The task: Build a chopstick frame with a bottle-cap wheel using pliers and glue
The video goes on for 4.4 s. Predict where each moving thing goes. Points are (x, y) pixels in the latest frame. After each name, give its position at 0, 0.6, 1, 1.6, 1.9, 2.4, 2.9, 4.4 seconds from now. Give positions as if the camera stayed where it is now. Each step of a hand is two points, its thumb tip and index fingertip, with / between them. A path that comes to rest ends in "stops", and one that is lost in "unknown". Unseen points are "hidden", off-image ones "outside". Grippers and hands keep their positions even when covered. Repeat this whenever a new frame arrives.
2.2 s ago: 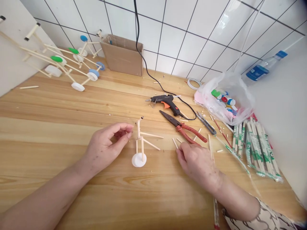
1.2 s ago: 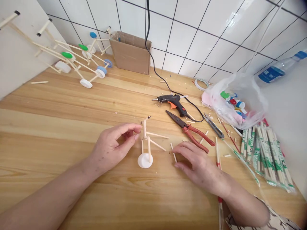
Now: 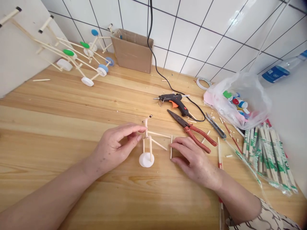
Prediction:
left hand: (141, 136)/(147, 131) (143, 137)/(149, 133) (143, 137)/(149, 135) stops
right hand: (175, 157)/(169, 148) (174, 157)/(168, 148) (172, 156)/(167, 147) (168, 157)/(168, 146) (169, 156)/(168, 146) stops

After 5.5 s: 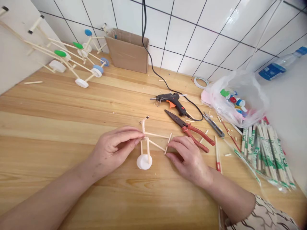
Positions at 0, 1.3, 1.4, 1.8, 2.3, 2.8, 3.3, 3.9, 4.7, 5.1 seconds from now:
chopstick frame with white bottle-cap wheel: (147, 142) (148, 143) (148, 143) (148, 143) (149, 144) (149, 143) (153, 145) (153, 147) (152, 148) (152, 149)
short chopstick piece: (168, 144) (167, 143) (167, 143) (167, 143) (167, 143) (167, 143) (167, 143) (172, 145) (177, 146) (176, 146)
left hand: (139, 139)/(146, 138) (133, 135)/(136, 133) (133, 135)/(134, 133) (135, 140)/(137, 136) (141, 143)/(145, 135) (146, 143)/(151, 134) (151, 146)/(155, 138) (149, 147)/(155, 136) (148, 148)/(155, 140) (149, 148)/(154, 141)
right hand: (170, 153)/(167, 148) (179, 151)/(173, 149) (181, 151)/(175, 151) (184, 161)/(183, 167) (186, 153)/(181, 157) (196, 146)/(187, 136) (195, 136)/(186, 131) (171, 156)/(172, 150) (187, 154)/(186, 156) (184, 154)/(186, 160)

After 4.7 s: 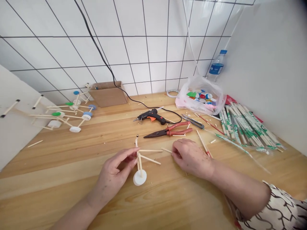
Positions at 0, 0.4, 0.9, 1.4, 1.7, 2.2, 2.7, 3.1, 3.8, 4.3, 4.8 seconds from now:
right hand: (175, 153)/(176, 156) (173, 155)/(177, 160) (168, 155)/(171, 159) (169, 154)/(170, 157) (169, 154)/(170, 157) (169, 154)/(170, 158) (168, 156)/(169, 158) (170, 165)/(166, 154) (168, 164)/(165, 153) (169, 162)/(166, 152) (168, 161)/(165, 151)

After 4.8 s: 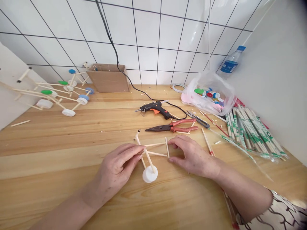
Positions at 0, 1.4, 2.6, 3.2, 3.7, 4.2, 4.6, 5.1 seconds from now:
right hand: (171, 158)/(168, 147) (171, 157)/(169, 147) (170, 158)/(167, 154) (172, 158)/(167, 154) (170, 159)/(167, 151) (169, 160)/(167, 153) (170, 158)/(168, 149) (168, 160)/(164, 153)

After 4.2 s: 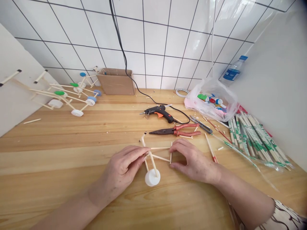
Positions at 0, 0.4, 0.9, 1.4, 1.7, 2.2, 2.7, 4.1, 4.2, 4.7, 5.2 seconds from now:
left hand: (145, 156)/(152, 150) (142, 156)/(146, 150) (143, 155)/(148, 150) (143, 155)/(148, 150) (144, 155)/(148, 150) (144, 155)/(148, 149) (144, 156)/(150, 153) stops
right hand: (172, 164)/(171, 157) (173, 162)/(171, 153) (172, 163)/(167, 156) (172, 163)/(168, 157) (172, 163)/(169, 157) (172, 163)/(170, 158) (176, 161)/(172, 157) (177, 159)/(170, 157) (176, 159)/(170, 157) (173, 161)/(169, 155) (174, 160)/(171, 150)

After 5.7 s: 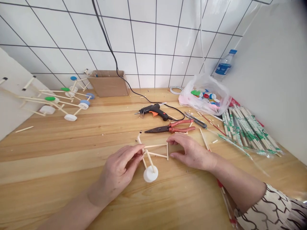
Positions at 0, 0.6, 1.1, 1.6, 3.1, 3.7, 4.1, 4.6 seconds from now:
chopstick frame with white bottle-cap wheel: (148, 155) (148, 155) (148, 155) (149, 156) (141, 150) (146, 153) (148, 154) (149, 154)
short chopstick piece: (167, 151) (167, 150) (168, 150) (169, 151) (179, 144) (175, 148) stops
left hand: (141, 155)/(147, 149) (139, 151)/(139, 150) (141, 156)/(143, 147) (146, 156)/(150, 151) (141, 148)/(143, 153) (146, 154)/(146, 159) (149, 155)/(148, 160) (149, 156)/(147, 161)
right hand: (172, 154)/(168, 146) (174, 149)/(172, 148) (173, 152)/(166, 152) (172, 152)/(166, 156) (175, 141)/(175, 143) (171, 143)/(172, 144) stops

